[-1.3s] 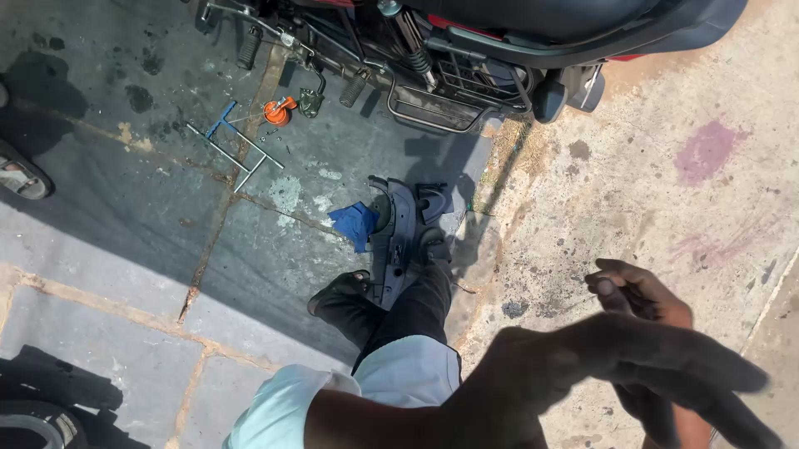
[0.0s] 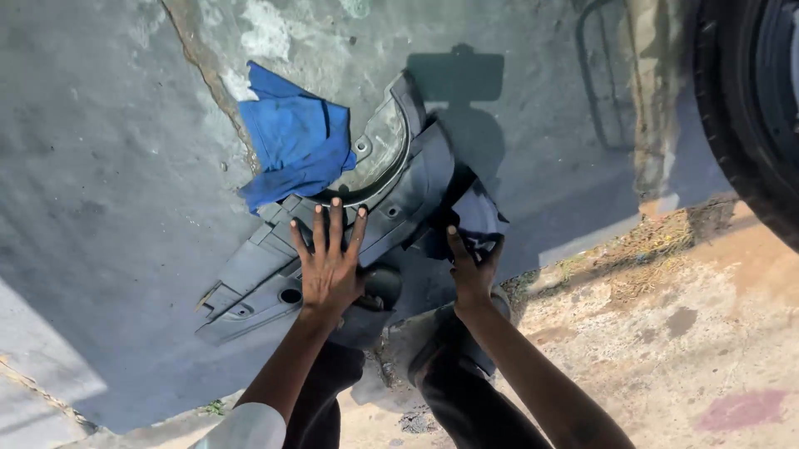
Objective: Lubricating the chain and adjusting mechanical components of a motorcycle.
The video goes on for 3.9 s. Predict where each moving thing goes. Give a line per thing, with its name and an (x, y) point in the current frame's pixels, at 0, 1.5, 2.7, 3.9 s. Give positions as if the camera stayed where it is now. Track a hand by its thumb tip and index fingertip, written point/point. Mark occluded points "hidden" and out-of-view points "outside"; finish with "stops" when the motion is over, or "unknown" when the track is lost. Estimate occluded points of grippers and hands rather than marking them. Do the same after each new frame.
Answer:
orange oil can: hidden (325, 34) (371, 84) (526, 279)
long grey chain guard: (343, 237) (178, 264) hidden hidden
small black sprocket cover: (472, 218) (256, 258) hidden hidden
motorcycle rear wheel: (755, 112) (755, 112) (755, 112) (743, 123)
left hand: (371, 275)/(363, 206) (357, 13)/(335, 21) (382, 92)/(396, 102) (699, 278)/(668, 245)
right hand: (451, 233)/(497, 234) (423, 265)/(444, 201) (416, 245)/(439, 183) (557, 303)/(540, 309)

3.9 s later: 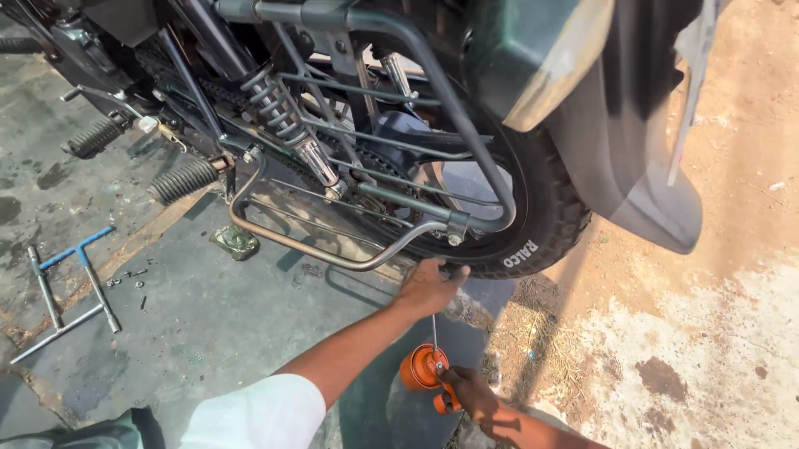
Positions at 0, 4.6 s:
orange oil can: (424, 368) (443, 359)
motorcycle rear wheel: (412, 168) (486, 178)
left hand: (467, 267)/(446, 260) (183, 167)/(141, 166)
right hand: (438, 368)/(436, 385) (528, 357)/(516, 354)

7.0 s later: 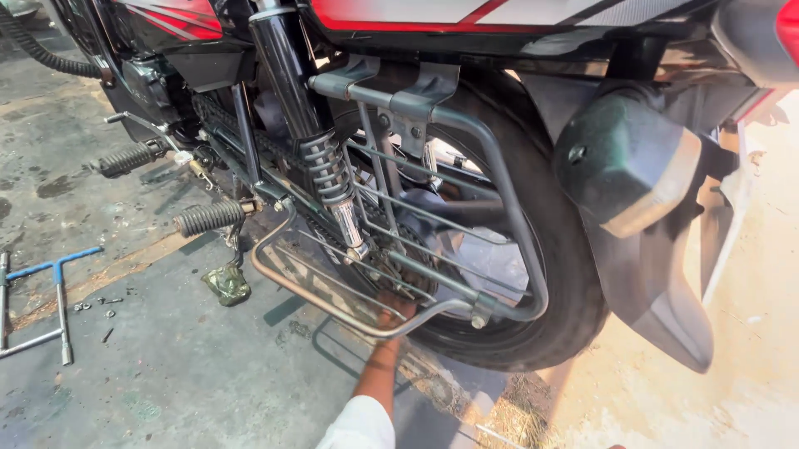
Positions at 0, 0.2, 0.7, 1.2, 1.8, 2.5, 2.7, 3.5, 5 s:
orange oil can: hidden hidden (537, 408) (511, 392) (507, 387) (508, 389) (509, 391) (510, 387) (503, 390)
motorcycle rear wheel: (431, 231) (441, 234) (453, 227) (451, 230) (452, 232) stops
left hand: (406, 286)/(403, 265) (463, 313)/(473, 309) (484, 340)/(483, 337) (497, 330)/(494, 324) (491, 323)/(492, 317) (492, 326)/(491, 319) stops

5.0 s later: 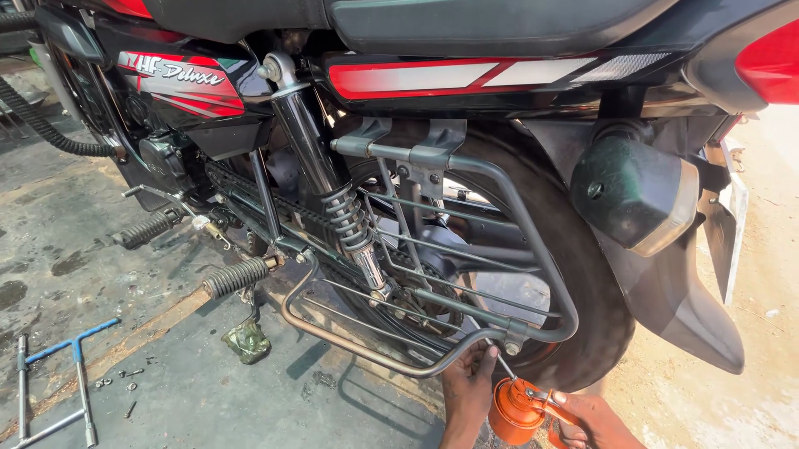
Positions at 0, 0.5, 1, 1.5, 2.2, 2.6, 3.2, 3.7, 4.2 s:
orange oil can: (517, 410) (515, 414) (518, 410) (515, 416) (392, 432) outside (414, 438) (315, 412) (247, 389)
left hand: (494, 350)/(493, 345) (493, 353)/(492, 346) (497, 351)/(493, 349) (497, 355)/(494, 352) outside outside outside outside outside
right hand: (562, 390)/(564, 416) (562, 394)/(570, 430) (561, 388)/(548, 412) (559, 402)/(559, 432) (407, 421)/(408, 435) outside (434, 415)/(436, 415) (347, 394)/(347, 417) (280, 375)/(280, 384)

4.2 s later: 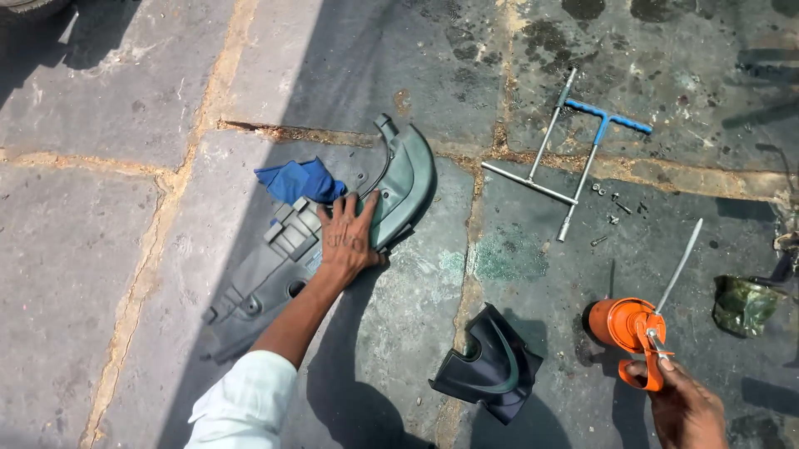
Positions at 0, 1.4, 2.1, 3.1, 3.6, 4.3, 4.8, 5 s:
orange oil can: (625, 326) (471, 238) stops
blue cloth: (301, 182) (301, 182) (301, 182) (301, 182) (301, 182) (301, 182) (301, 182) (314, 80)
long grey chain guard: (327, 253) (356, 161) stops
small black sprocket cover: (489, 364) (598, 360) outside outside (586, 435) (607, 425) stops
left hand: (380, 266)/(375, 193) (561, 403)/(589, 304) outside/(731, 423) outside (526, 422)/(615, 430) (527, 298)/(575, 259) unknown
right hand: (673, 364)/(651, 355) outside unknown

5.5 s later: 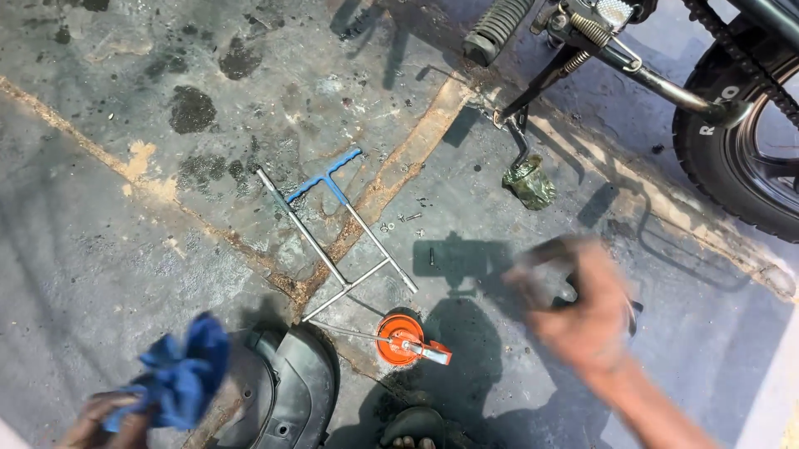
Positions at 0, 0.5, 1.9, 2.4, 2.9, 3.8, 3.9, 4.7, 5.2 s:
orange oil can: (401, 339) (401, 339) (277, 272) (263, 265) stops
blue cloth: (178, 375) (335, 438) hidden (421, 336) stops
green grease tub: (529, 183) (529, 183) (529, 183) (527, 180) (511, 217) (586, 217) (564, 205) (543, 242) (520, 237)
left hand: (147, 410)/(138, 402) (333, 448)/(335, 416) unknown
right hand: (520, 270)/(529, 263) outside (272, 300)/(283, 282) (486, 198)/(548, 159) (509, 240)/(522, 193) (660, 254)/(702, 205) (636, 262)/(672, 231) (516, 274)/(556, 242) (495, 269)/(526, 237)

